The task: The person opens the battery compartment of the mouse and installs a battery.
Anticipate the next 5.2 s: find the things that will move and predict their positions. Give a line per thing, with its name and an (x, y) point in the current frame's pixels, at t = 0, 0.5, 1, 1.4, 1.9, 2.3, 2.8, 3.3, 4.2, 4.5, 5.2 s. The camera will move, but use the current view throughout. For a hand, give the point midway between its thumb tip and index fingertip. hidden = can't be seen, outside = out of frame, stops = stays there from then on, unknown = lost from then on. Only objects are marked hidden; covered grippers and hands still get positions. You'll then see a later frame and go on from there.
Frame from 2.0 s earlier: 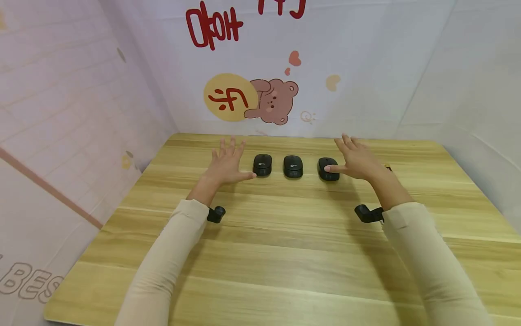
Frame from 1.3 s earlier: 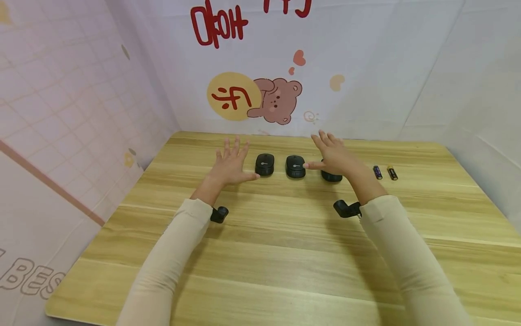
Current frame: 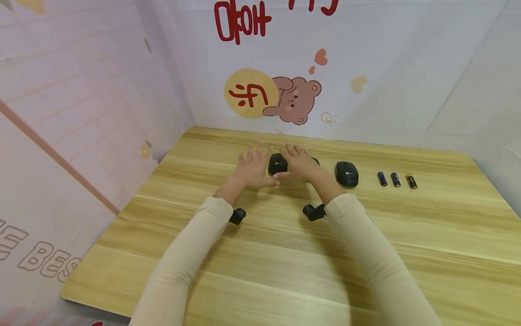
black wireless mouse: (278, 164) (278, 164) (280, 166) (280, 166) (284, 162) (286, 162) (288, 166) (293, 172) (297, 172) stops
left hand: (276, 165) (284, 171) (282, 168) (280, 168) (279, 163) (282, 160) (287, 156) (293, 159) (297, 161) stops

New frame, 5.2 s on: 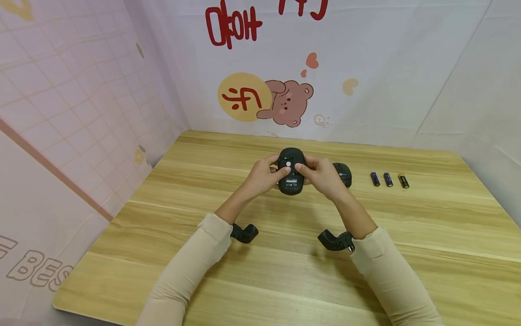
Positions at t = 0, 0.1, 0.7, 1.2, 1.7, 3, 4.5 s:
black wireless mouse: (291, 173) (291, 173) (291, 173) (293, 174) (293, 175) (290, 176) (258, 164)
black battery cover: (293, 154) (293, 154) (293, 152) (296, 149) (298, 148) (296, 146) (275, 156)
left hand: (290, 162) (291, 162) (291, 165) (292, 163) (293, 164) (290, 164) (256, 154)
right hand: (294, 160) (294, 160) (295, 159) (297, 159) (298, 160) (296, 160) (274, 163)

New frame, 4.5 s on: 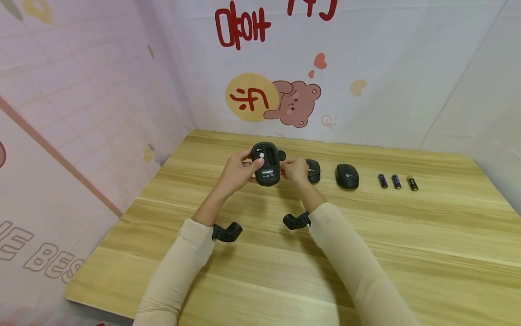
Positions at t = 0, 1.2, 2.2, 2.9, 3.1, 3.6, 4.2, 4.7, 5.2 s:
black wireless mouse: (265, 164) (264, 162) (267, 164) (277, 167) (282, 172) (287, 173) stops
black battery cover: (282, 156) (281, 168) (282, 169) hidden hidden hidden hidden hidden hidden
left hand: (263, 153) (262, 153) (265, 154) (276, 157) (280, 161) (286, 163) stops
right hand: (281, 163) (282, 175) (283, 175) (291, 181) (298, 177) (345, 159) (385, 178) stops

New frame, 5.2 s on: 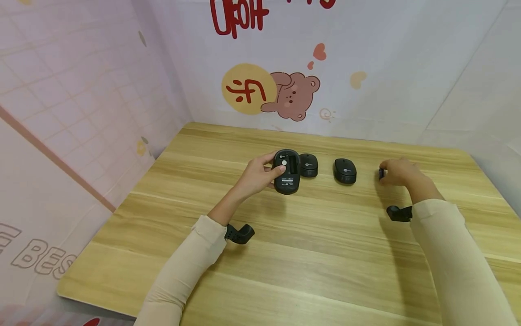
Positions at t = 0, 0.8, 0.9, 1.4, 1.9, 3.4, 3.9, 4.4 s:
blue AA battery: (382, 173) (376, 166) (375, 165) (369, 165) (357, 159) (312, 152) (305, 152) (306, 161)
right hand: (382, 174) (375, 166) (373, 165) (368, 162) (356, 155) (312, 150) (303, 151) (304, 155)

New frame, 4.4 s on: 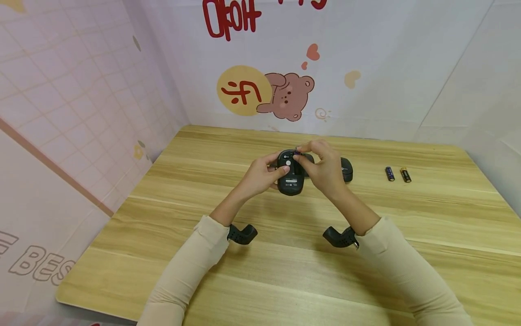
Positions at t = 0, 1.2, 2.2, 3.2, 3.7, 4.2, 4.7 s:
blue AA battery: (297, 160) (295, 165) (298, 169) (298, 170) stops
right hand: (298, 154) (296, 159) (299, 164) stops

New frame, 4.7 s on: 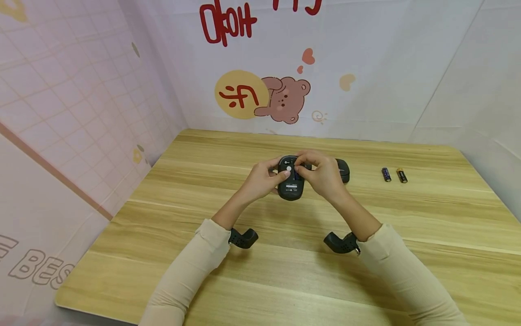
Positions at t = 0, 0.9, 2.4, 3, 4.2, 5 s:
black wireless mouse: (291, 177) (289, 178) (253, 158) (245, 165) stops
blue AA battery: (297, 173) (296, 173) (258, 152) (249, 162) stops
left hand: (290, 164) (288, 165) (249, 148) (242, 155) (237, 158) (259, 147)
right hand: (296, 167) (296, 165) (320, 166) (321, 169) (317, 169) (313, 161)

